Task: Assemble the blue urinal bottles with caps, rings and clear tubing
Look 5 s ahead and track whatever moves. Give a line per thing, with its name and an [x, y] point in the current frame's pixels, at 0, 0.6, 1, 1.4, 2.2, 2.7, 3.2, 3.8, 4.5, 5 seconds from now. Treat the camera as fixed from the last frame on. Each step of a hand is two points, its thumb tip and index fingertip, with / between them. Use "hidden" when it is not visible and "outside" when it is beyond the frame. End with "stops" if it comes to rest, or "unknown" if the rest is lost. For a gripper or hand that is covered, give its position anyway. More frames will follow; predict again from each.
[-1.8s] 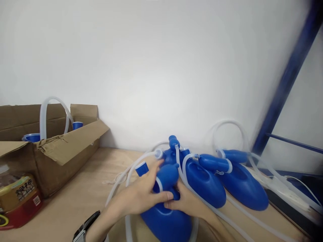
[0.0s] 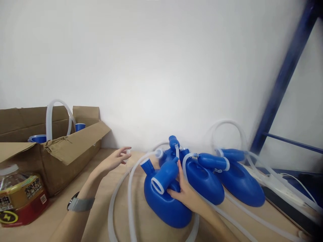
blue urinal bottle: [168, 207] [171, 210] [172, 209] [172, 209] [169, 214] [168, 221] [166, 219] [167, 219] stops
blue funnel cup with spout: [165, 176] [169, 173] [169, 171] [170, 172] [167, 174] [166, 178] [165, 180] [165, 186] [168, 182] [167, 181]
white cap with strap: [127, 153] [161, 187] [163, 183] [161, 185] [157, 176] [156, 184] hidden hidden [153, 185] [153, 179]
left hand: [132, 151]/[131, 149] [152, 192]/[166, 185] [153, 185]/[172, 175] [158, 189]/[175, 168] [165, 170]/[166, 162] [159, 164]/[164, 167] unknown
right hand: [167, 187]/[179, 160] [169, 188]/[174, 160] [170, 188]/[174, 160] [171, 188]/[174, 160] [170, 195]/[172, 163] [168, 200]/[171, 167] [166, 192]/[171, 173] [167, 194]/[167, 174] [167, 188]/[171, 169] [167, 190]/[171, 169]

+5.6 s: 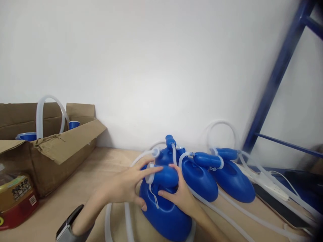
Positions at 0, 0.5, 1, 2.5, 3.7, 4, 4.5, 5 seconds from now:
blue urinal bottle: [167, 218] [168, 215] [178, 213] stops
blue funnel cup with spout: [165, 177] [167, 175] [168, 174] [173, 179] [173, 175] [173, 175] [174, 177] [175, 176]
white cap with strap: [150, 174] [153, 171] [155, 170] [162, 180] [162, 173] [162, 173] [164, 176] [165, 177]
left hand: [147, 208]/[163, 167] [146, 185]/[169, 172] [158, 182]/[171, 165] [166, 196]/[172, 177] [159, 189]/[162, 194] [160, 190]/[161, 191] [163, 195]/[166, 193] [164, 192]/[168, 194]
right hand: [159, 190]/[169, 165] [160, 189]/[169, 164] [161, 187]/[170, 164] [170, 192]/[172, 167] [171, 187]/[174, 164] stops

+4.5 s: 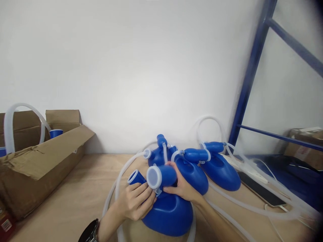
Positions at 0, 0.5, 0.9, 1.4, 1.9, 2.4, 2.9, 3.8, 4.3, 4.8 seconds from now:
white cap with strap: [154, 177] [155, 178] [155, 178] [155, 175] [153, 181] [155, 179] [155, 180] [152, 173] [151, 172] [152, 177]
left hand: [153, 196]/[156, 194] [154, 194]/[158, 195] [156, 194]/[156, 196] [159, 192]/[158, 195] [154, 195]/[148, 180] [158, 192]/[162, 180] [155, 191]/[162, 180] [154, 194]/[161, 189] [154, 189]/[157, 187] [151, 189]/[155, 188]
right hand: [163, 190]/[165, 165] [163, 189]/[165, 164] [163, 189]/[165, 164] [162, 186]/[166, 163] [161, 191]/[163, 164] [160, 190]/[164, 165] [160, 190]/[164, 165] [161, 185]/[166, 162] stops

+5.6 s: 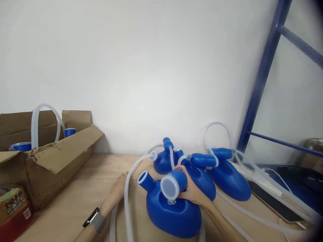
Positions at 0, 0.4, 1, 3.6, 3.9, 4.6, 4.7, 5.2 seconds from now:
blue urinal bottle: [173, 214] [173, 212] [165, 204] [165, 204] [165, 204] [162, 198] [162, 198] [166, 203]
blue funnel cup with spout: [176, 183] [175, 183] [208, 237] stops
white cap with strap: [170, 187] [169, 187] [212, 229] stops
clear corrugated tube with connector: [114, 218] [97, 197] [114, 221] [192, 184] [140, 151] [145, 239] [168, 210] [182, 203]
left hand: [132, 182]/[130, 179] [113, 162]/[110, 159] [148, 184]/[149, 168] [107, 156]/[112, 147] [80, 155]/[84, 148] [135, 164]/[138, 165] [136, 164]/[139, 164] [140, 182]/[138, 173]
right hand: [172, 196]/[174, 169] [172, 195]/[173, 167] [181, 199]/[182, 167] unknown

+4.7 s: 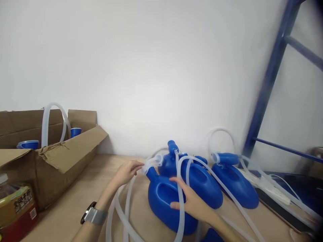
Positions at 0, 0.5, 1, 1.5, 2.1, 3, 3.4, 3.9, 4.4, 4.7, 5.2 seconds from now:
blue urinal bottle: [170, 203] [174, 208] [177, 213] [173, 214] [178, 215] [177, 216] [178, 209] [175, 204] stops
blue funnel cup with spout: [212, 237] [212, 237] [212, 237] [212, 237] [212, 237] [212, 237] [212, 237] [212, 237] [212, 237] [212, 237] outside
clear corrugated tube with connector: [181, 215] [194, 214] [194, 216] [194, 214] [204, 226] [208, 239] outside [213, 189] [148, 122] [183, 138] [197, 132]
left hand: [142, 166]/[145, 166] [148, 184]/[145, 176] [152, 215]/[149, 182] [152, 183]/[150, 182] [162, 186]/[160, 192] [155, 192]/[155, 193] [154, 183]/[153, 186] [222, 229]/[214, 201] [131, 143]/[132, 135] [140, 151]/[131, 141] outside
right hand: [172, 200]/[170, 180] [179, 197]/[173, 185] [180, 203]/[174, 192] [178, 201]/[173, 191] [181, 203]/[173, 190] [185, 205]/[175, 190] [186, 192]/[183, 174] [206, 176]/[220, 152] [218, 193]/[207, 175] [240, 157]/[238, 148] [242, 162]/[243, 157]

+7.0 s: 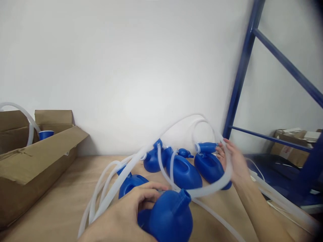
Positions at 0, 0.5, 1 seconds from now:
blue funnel cup with spout: [170, 217] [158, 205] hidden
clear corrugated tube with connector: [179, 120] [163, 146] [171, 125]
left hand: outside/[164, 197] [154, 241]/[171, 190] unknown
right hand: [222, 144]/[224, 140] [167, 210]/[155, 187] [196, 171]/[193, 177]

